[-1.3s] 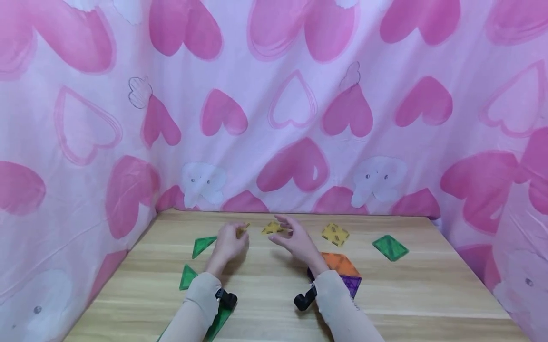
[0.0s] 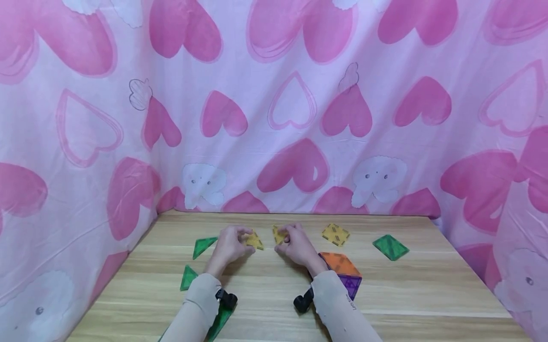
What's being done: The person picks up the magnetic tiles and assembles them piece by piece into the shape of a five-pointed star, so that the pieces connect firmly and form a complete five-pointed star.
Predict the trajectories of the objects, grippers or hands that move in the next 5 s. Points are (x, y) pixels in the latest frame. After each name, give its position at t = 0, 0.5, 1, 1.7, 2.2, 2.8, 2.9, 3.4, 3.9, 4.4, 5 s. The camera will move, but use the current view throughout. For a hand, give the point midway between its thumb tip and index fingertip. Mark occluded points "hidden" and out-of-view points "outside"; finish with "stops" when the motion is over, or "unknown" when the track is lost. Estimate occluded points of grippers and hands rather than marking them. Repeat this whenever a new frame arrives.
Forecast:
green triangle tile: (188, 278) (188, 278) (188, 278) (188, 278) (188, 278) (188, 278) (188, 278) (188, 278) (188, 278) (202, 280) (203, 279)
left hand: (255, 243) (260, 244) (261, 245) (261, 244) (251, 231) (221, 233) (212, 236) (185, 257) (192, 263) (199, 255) (196, 253)
right hand: (277, 241) (271, 242) (271, 243) (272, 243) (266, 232) (238, 251) (236, 253) (235, 255) (232, 257) (213, 277) (212, 279)

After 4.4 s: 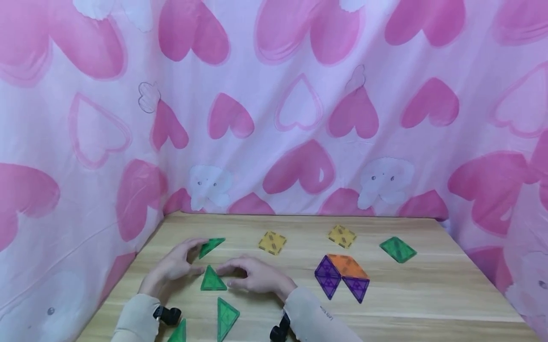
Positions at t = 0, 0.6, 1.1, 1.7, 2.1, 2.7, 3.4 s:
green triangle tile: (210, 246) (208, 249) (209, 251) (210, 252) (210, 253) (218, 256) (218, 255)
green triangle tile: (211, 280) (213, 279) (225, 272) (232, 260) (232, 258) stops
left hand: (206, 256) (203, 254) (203, 260) (205, 262) (208, 261) (215, 262) (216, 263)
right hand: (220, 278) (219, 280) (225, 278) (234, 274) (231, 272) (225, 266) (225, 264)

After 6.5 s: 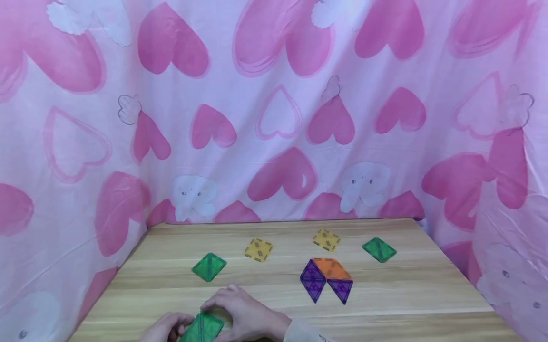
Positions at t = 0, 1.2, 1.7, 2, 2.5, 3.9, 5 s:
purple and orange tile assembly: (326, 278) (326, 278) (326, 278) (326, 278) (326, 278) (302, 285) (301, 283)
left hand: (189, 331) (197, 334) (197, 334) (197, 329) (240, 292) (284, 290) (284, 284)
right hand: (204, 329) (203, 331) (245, 284) (300, 262) (338, 262) (323, 274) (319, 274)

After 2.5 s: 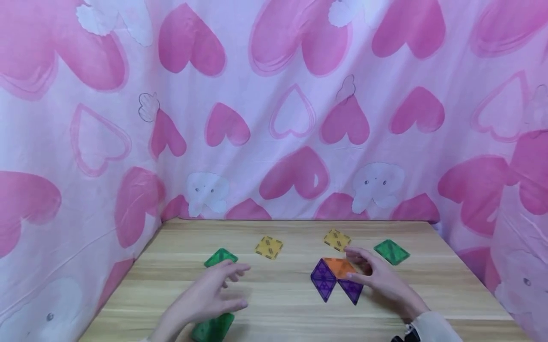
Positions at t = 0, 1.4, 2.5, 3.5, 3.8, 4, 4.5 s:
purple and orange tile assembly: (337, 278) (313, 284) (312, 282) stops
left hand: (252, 288) (294, 288) (294, 283) (302, 282) (301, 283) stops
right hand: (349, 262) (334, 274) (330, 274) (326, 277) (322, 281) stops

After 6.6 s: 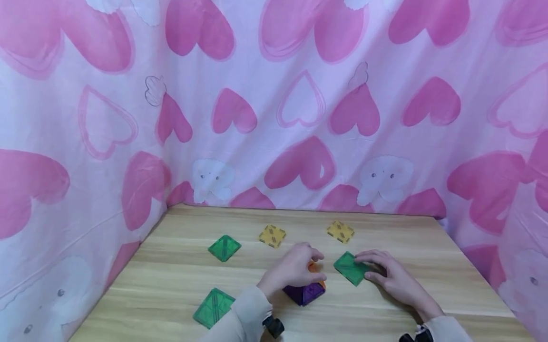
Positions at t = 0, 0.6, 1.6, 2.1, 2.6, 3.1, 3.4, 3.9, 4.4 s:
green two-tile diamond: (352, 268) (349, 268) (348, 270) (348, 273) (328, 277) (328, 278) (326, 279) (338, 291) (338, 291)
left hand: (326, 270) (333, 274) (335, 267) (320, 264) (313, 280) (315, 279) (310, 276) (305, 275) (307, 279)
right hand: (362, 270) (360, 270) (356, 267) (358, 266) (343, 271) (342, 274) (345, 270) (356, 241) (346, 246)

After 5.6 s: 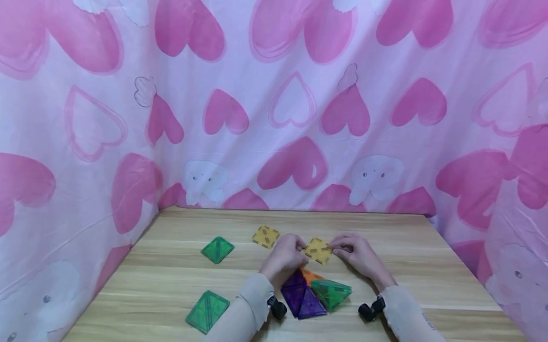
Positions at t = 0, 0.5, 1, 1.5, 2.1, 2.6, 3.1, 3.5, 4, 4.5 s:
yellow triangle tile: (260, 237) (260, 237) (260, 237) (260, 237) (260, 237) (260, 237) (260, 237) (260, 237) (263, 232) (271, 233)
purple and orange tile assembly: (302, 294) (302, 294) (302, 294) (302, 294) (302, 294) (305, 294) (300, 280) stops
yellow two-tile diamond: (319, 251) (317, 252) (320, 253) (321, 251) (321, 253) (322, 258) stops
left hand: (309, 257) (305, 258) (311, 255) (314, 250) (307, 259) (307, 287) (303, 276) (303, 276) (274, 247) (275, 248)
right hand: (333, 251) (330, 249) (333, 248) (333, 247) (334, 245) (335, 249) (332, 253) (331, 254) (337, 240) (339, 233)

